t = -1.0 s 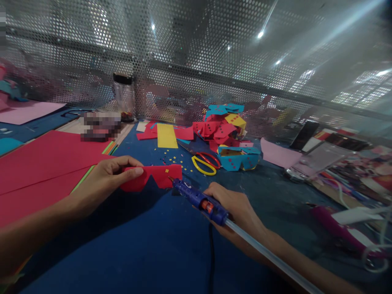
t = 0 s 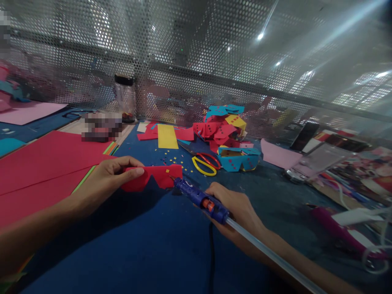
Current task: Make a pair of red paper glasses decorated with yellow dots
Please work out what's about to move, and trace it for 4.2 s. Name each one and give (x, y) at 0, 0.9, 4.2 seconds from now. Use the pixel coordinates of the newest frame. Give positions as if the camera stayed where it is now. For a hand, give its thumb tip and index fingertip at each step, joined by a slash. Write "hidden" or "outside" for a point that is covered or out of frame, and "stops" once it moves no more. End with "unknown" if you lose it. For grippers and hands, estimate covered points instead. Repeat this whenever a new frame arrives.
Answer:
red paper glasses: (152, 176) (151, 173) (144, 173)
blue hot glue gun: (202, 201) (213, 186) (219, 196)
left hand: (145, 168)/(143, 174) (145, 166)/(143, 173) (136, 166)/(133, 170)
right hand: (206, 203)/(206, 208) (201, 195)/(204, 195) (211, 205)/(215, 205)

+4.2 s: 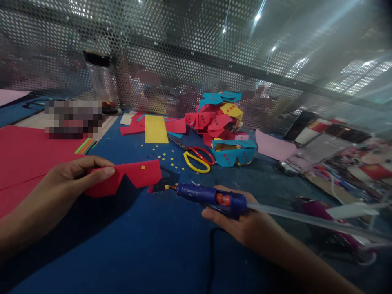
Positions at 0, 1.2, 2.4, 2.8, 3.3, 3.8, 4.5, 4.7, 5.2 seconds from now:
red paper glasses: (125, 175) (130, 178) (134, 181) stops
blue hot glue gun: (212, 198) (198, 211) (192, 214) (191, 213) (190, 212) (189, 212) (189, 212) (189, 212) (197, 212)
small yellow paper dot: (167, 187) (156, 174) (154, 175) (155, 174) stops
left hand: (113, 168)/(111, 172) (121, 172)/(118, 179) (127, 182)/(122, 187) (127, 183)/(120, 189) (130, 184)/(122, 191) (130, 186)/(122, 191) (129, 184)/(124, 190) (129, 185)/(123, 190) (126, 181)/(122, 186)
right hand: (203, 211)/(208, 207) (185, 221)/(196, 222) (180, 223)/(196, 228) (181, 223)/(194, 226) (185, 223)/(193, 223) (187, 222)/(192, 223) (184, 221)/(191, 221) (183, 221)/(191, 221) (184, 218)/(199, 225)

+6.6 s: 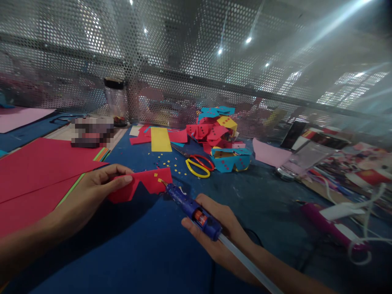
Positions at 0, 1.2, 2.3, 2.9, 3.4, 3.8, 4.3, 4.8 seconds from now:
red paper glasses: (141, 180) (140, 180) (140, 180) (140, 180) (140, 180) (140, 180) (137, 178) (133, 174)
blue hot glue gun: (194, 211) (195, 213) (192, 211) (192, 212) (195, 212) (199, 208) (213, 191) (208, 200)
small yellow paper dot: (160, 180) (159, 178) (159, 179) (158, 179) (158, 179) (158, 178) (156, 175) (152, 170)
left hand: (133, 176)/(131, 179) (133, 175)/(130, 178) (133, 175)/(131, 178) (134, 175)/(130, 179) (133, 176)/(130, 178) (133, 175)/(131, 178) (132, 173)/(129, 175) (127, 170)/(125, 172)
right hand: (185, 219)/(200, 224) (185, 219)/(200, 225) (185, 218)/(202, 226) (185, 217)/(203, 225) (185, 219)/(203, 225) (187, 214)/(203, 225) (198, 202)/(198, 201) (203, 210)/(205, 215)

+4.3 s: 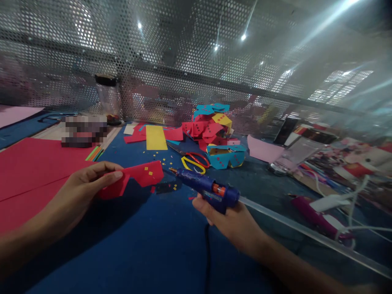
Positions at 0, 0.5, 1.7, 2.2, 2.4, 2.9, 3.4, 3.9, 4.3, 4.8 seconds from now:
blue hot glue gun: (208, 188) (203, 196) (200, 198) (203, 197) (208, 199) (207, 214) (201, 226) (202, 221) (201, 218) (197, 208)
small yellow paper dot: (151, 173) (147, 168) (148, 170) (148, 169) (149, 170) (154, 176) (155, 179) (154, 177) (154, 174) (151, 165)
small yellow paper dot: (175, 189) (175, 189) (175, 188) (174, 183) (173, 179) (165, 182) (161, 188) (163, 183) (163, 180) (160, 171)
left hand: (126, 172)/(123, 174) (121, 169)/(119, 171) (121, 171)/(119, 171) (123, 171)/(120, 173) (127, 171)/(122, 175) (129, 175)/(125, 180) (128, 176)/(125, 182) (128, 178)/(124, 182) (131, 180)/(123, 186) (128, 174)/(123, 178)
right hand: (193, 199)/(193, 198) (198, 207)/(200, 211) (195, 207)/(202, 214) (197, 205)/(201, 211) (197, 207)/(205, 213) (193, 217)/(203, 218) (201, 230)/(196, 223) (199, 223)/(197, 218) (197, 221)/(196, 216) (192, 211)/(194, 214)

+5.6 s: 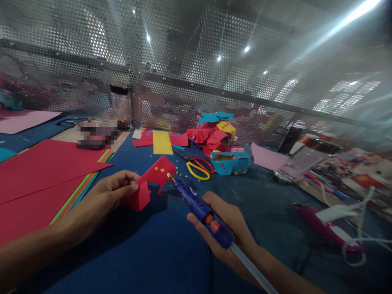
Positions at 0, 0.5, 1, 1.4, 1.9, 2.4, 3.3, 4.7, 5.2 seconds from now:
red paper glasses: (148, 181) (149, 182) (150, 183) (150, 184) (150, 184) (150, 185) (150, 185) (155, 205) (165, 195)
blue hot glue gun: (204, 213) (203, 213) (203, 214) (202, 213) (202, 212) (200, 211) (205, 212) (202, 175) (209, 171)
small yellow paper dot: (162, 170) (162, 169) (163, 170) (163, 171) (163, 171) (163, 172) (164, 171) (176, 204) (183, 196)
small yellow paper dot: (168, 175) (169, 174) (169, 174) (169, 174) (170, 174) (170, 174) (170, 174) (179, 211) (186, 203)
left hand: (146, 182)/(141, 184) (146, 186)/(140, 191) (147, 187)/(141, 192) (148, 187)/(141, 192) (148, 186)/(140, 191) (148, 188)/(141, 192) (145, 185)/(140, 192) (154, 197)/(150, 198) (149, 188)/(147, 180)
right hand: (199, 220)/(200, 219) (200, 217)/(201, 216) (200, 216)/(201, 215) (198, 215)/(201, 215) (198, 216)/(199, 214) (198, 215)/(200, 214) (198, 218)/(202, 218) (185, 188)/(189, 191) (194, 182)/(195, 185)

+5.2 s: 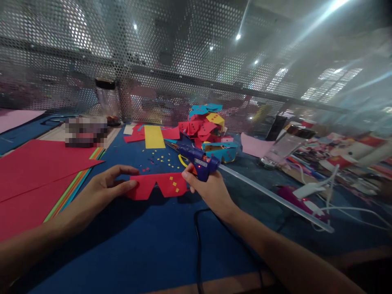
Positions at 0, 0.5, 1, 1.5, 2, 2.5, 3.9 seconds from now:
red paper glasses: (157, 184) (155, 186) (149, 181) (142, 171) stops
blue hot glue gun: (198, 159) (197, 160) (197, 160) (199, 190) (192, 197) (192, 194) (193, 192)
small yellow paper dot: (175, 184) (172, 185) (166, 180) (159, 167) (159, 167) (159, 167) (160, 170)
small yellow paper dot: (177, 189) (175, 192) (170, 185) (162, 172) stops
left hand: (141, 178)/(139, 172) (139, 180)/(136, 176) (137, 178)/(132, 179) (131, 170)/(125, 174) stops
right hand: (183, 171)/(185, 173) (182, 173)/(184, 175) (184, 171)/(186, 174) (187, 199)/(194, 203) (184, 204)/(199, 210) (184, 203)/(198, 208) (186, 202)/(200, 206)

